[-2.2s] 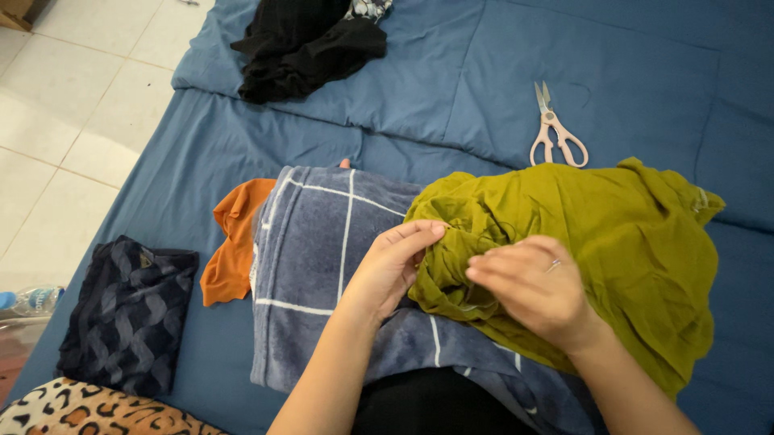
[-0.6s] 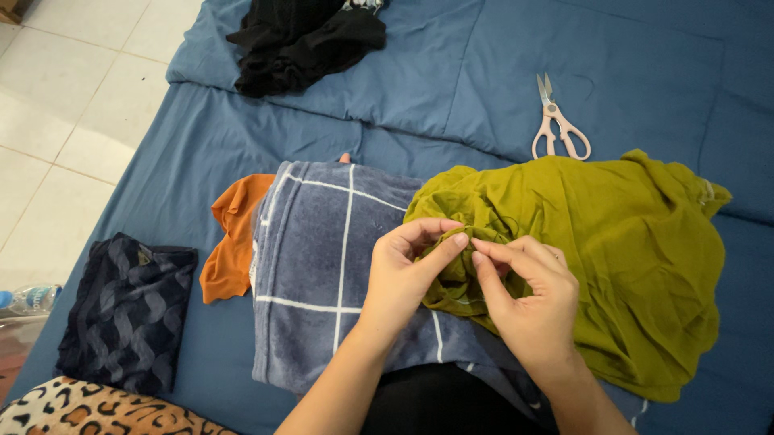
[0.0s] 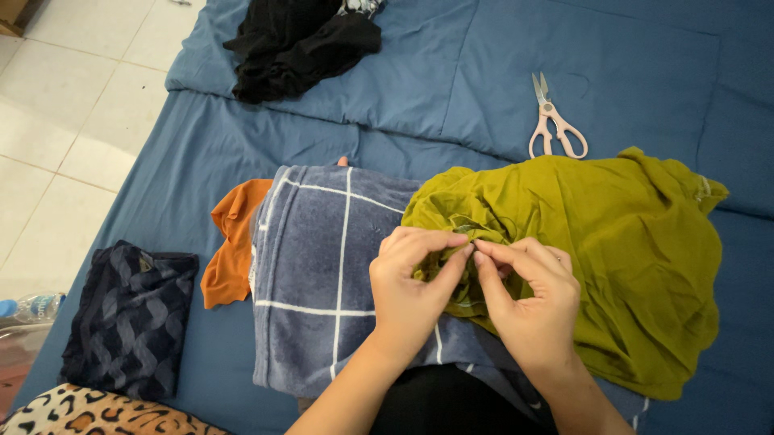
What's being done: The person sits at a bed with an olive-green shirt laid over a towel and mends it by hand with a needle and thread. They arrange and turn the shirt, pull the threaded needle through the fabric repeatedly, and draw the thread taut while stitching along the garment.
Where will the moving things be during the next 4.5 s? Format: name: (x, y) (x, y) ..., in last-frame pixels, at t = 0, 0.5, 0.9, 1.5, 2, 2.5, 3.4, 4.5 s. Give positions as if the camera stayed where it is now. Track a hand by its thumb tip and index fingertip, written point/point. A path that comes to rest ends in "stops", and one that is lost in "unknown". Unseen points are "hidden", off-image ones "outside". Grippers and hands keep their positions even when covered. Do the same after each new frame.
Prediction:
olive-green shirt: (576, 253) (578, 253) (575, 253) (574, 243) (575, 239) (576, 238) (577, 237) (582, 235)
sewing needle with dark thread: (473, 245) (482, 256) (483, 258) (478, 287) (480, 251) (476, 239) (480, 237) (488, 249)
left hand: (464, 251)/(460, 240) (471, 268)/(471, 258) (471, 261)/(468, 251) (467, 271)/(465, 259) (469, 249)/(463, 235) (455, 236)/(462, 237) (457, 237)/(462, 238) (484, 259)/(478, 249)
right hand: (480, 256)/(480, 243) (485, 264)/(492, 254) (488, 266)/(496, 259) (490, 294)/(493, 286) (490, 261)/(490, 253) (491, 255)/(487, 247) (492, 249)/(490, 237) (499, 255)/(503, 243)

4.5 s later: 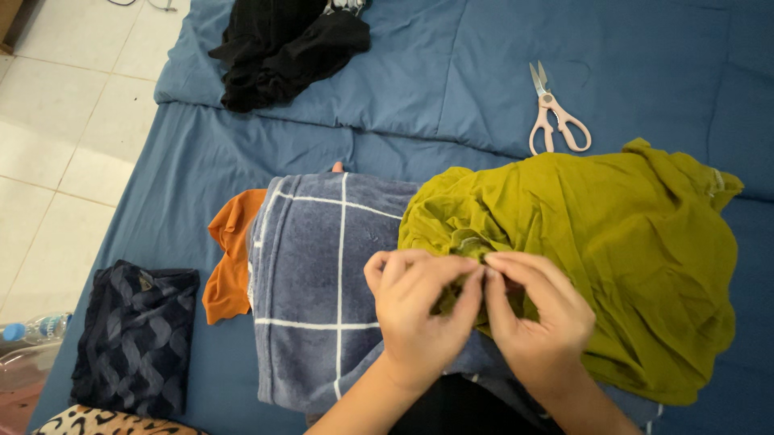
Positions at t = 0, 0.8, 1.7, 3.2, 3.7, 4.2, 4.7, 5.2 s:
sewing needle with dark thread: (484, 263) (515, 289) (504, 276) (378, 217) (390, 221) (481, 263) (448, 225) (453, 227)
left hand: (478, 275)/(471, 267) (505, 315)/(511, 304) (495, 287)/(489, 272) (364, 218)/(377, 223) (381, 227)/(394, 229) (473, 275)/(484, 269) (448, 242)/(461, 240) (440, 232)/(443, 226)
right hand: (496, 269)/(499, 257) (515, 291)/(519, 283) (509, 287)/(513, 277) (605, 325)/(596, 330) (600, 324)/(595, 326) (502, 269)/(492, 271) (465, 219)/(449, 212) (466, 237)/(456, 228)

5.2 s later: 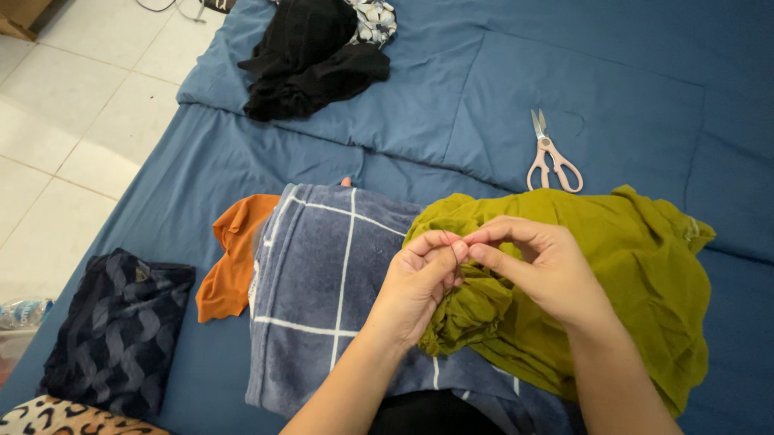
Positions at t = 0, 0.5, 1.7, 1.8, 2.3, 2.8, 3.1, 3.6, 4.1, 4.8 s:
sewing needle with dark thread: (466, 244) (497, 216) (728, 33) (763, 10) hidden hidden hidden hidden (636, 135) (500, 280)
left hand: (453, 248)/(455, 243) (456, 271)/(448, 245) (470, 316)/(463, 308) (471, 323)/(466, 310) (487, 344)/(483, 324) (453, 373)/(454, 320) (457, 336)/(452, 326) (469, 335)/(462, 320) (470, 298)/(472, 293) (466, 268)/(475, 264)
right hand: (478, 253)/(470, 245) (511, 219)/(504, 215) (722, 66)/(712, 72) (756, 55)/(723, 73) (752, 51)/(702, 74) (745, 69)/(700, 88) (748, 61)/(705, 80) (729, 65)/(704, 76) (617, 148)/(612, 147) (509, 289)/(506, 285)

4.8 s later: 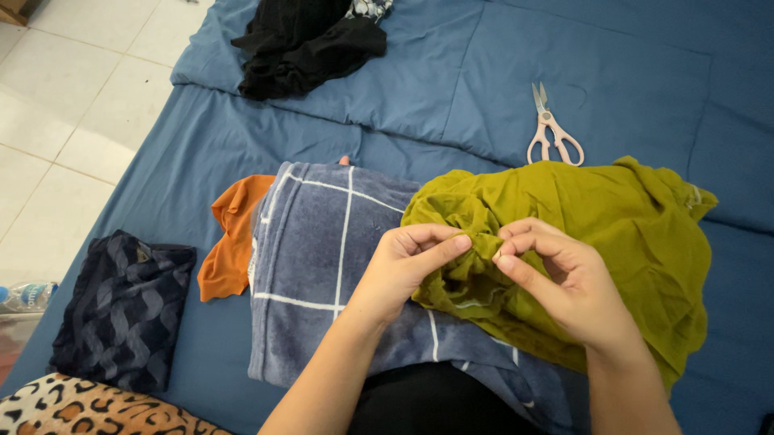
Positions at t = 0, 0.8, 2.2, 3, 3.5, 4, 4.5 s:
olive-green shirt: (568, 259) (574, 254) (589, 250) (585, 251) stops
sewing needle with dark thread: (495, 255) (489, 248) (493, 250) (512, 280) (509, 279) (503, 268) (471, 237)
left hand: (462, 245)/(470, 241) (466, 244)/(474, 238) (486, 260)/(485, 244) (493, 299)/(507, 276) (493, 295)/(504, 273) (493, 269)/(495, 264) (462, 239)/(467, 238)
right hand: (504, 264)/(501, 260) (503, 263)/(500, 247) (505, 266)/(505, 250) (513, 289)/(520, 276) (512, 294)/(538, 282) (505, 289)/(529, 271) (483, 297)/(494, 268)

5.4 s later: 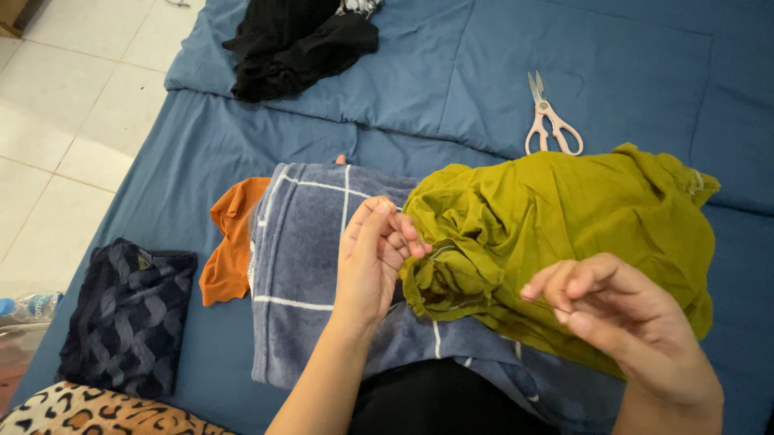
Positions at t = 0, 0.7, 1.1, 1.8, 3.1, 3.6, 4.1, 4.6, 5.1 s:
sewing needle with dark thread: (391, 204) (485, 255) (475, 262) (448, 231) (504, 169) (505, 169) (499, 176) (493, 161) (538, 96)
left hand: (382, 205)/(393, 213) (471, 258)/(477, 256) (466, 263)/(474, 263) (440, 230)/(450, 227) (433, 258)/(448, 268) (461, 286)/(467, 265) (464, 287)/(472, 280) stops
right hand: (572, 321)/(567, 298) (532, 270)/(526, 251) (482, 213)/(482, 218) (462, 244)/(458, 231) (514, 176)/(505, 171) (514, 176)/(505, 177) (508, 180)/(498, 180) (504, 163)/(493, 164) (548, 98)/(541, 100)

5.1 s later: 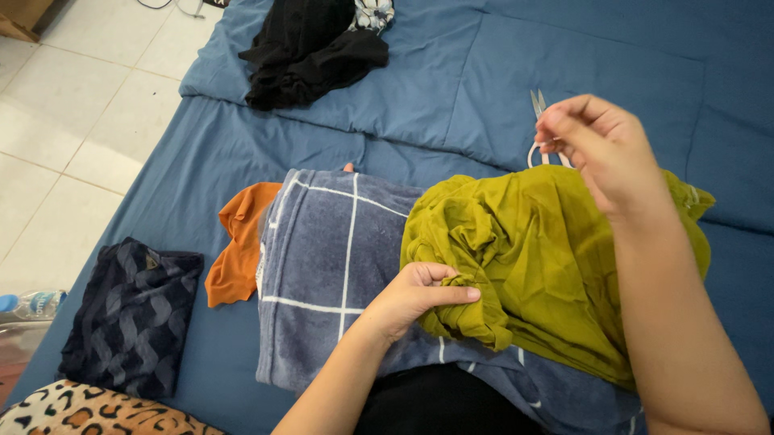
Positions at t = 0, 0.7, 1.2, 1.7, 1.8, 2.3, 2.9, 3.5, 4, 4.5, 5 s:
olive-green shirt: (564, 263) (565, 260) (566, 255) (569, 251) (570, 250) (572, 251) (567, 252) (569, 273) (589, 309) (605, 333) (594, 320)
sewing needle with dark thread: (544, 114) (590, 99) (588, 89) (587, 64) (587, 64) (587, 66) (562, 144) (498, 293) (517, 310) (544, 339) (522, 335)
left hand: (470, 294)/(475, 288) (461, 281)/(467, 273) (474, 306)/(475, 300) (478, 306)/(477, 300) (480, 308)/(481, 301) (492, 318)/(493, 313) (481, 281)/(484, 272) (482, 300)/(480, 289) (492, 326)/(490, 313) (501, 341)/(495, 326) (491, 330)/(491, 319)
right hand: (554, 116)/(547, 117) (592, 98)/(592, 102) (588, 88)/(589, 93) (584, 63)/(588, 68) (584, 64)/(590, 68) (585, 67)/(593, 69) (569, 145)/(568, 140) (506, 300)/(504, 298) (530, 314)/(522, 316) (551, 349)/(547, 347) (534, 348)/(532, 340)

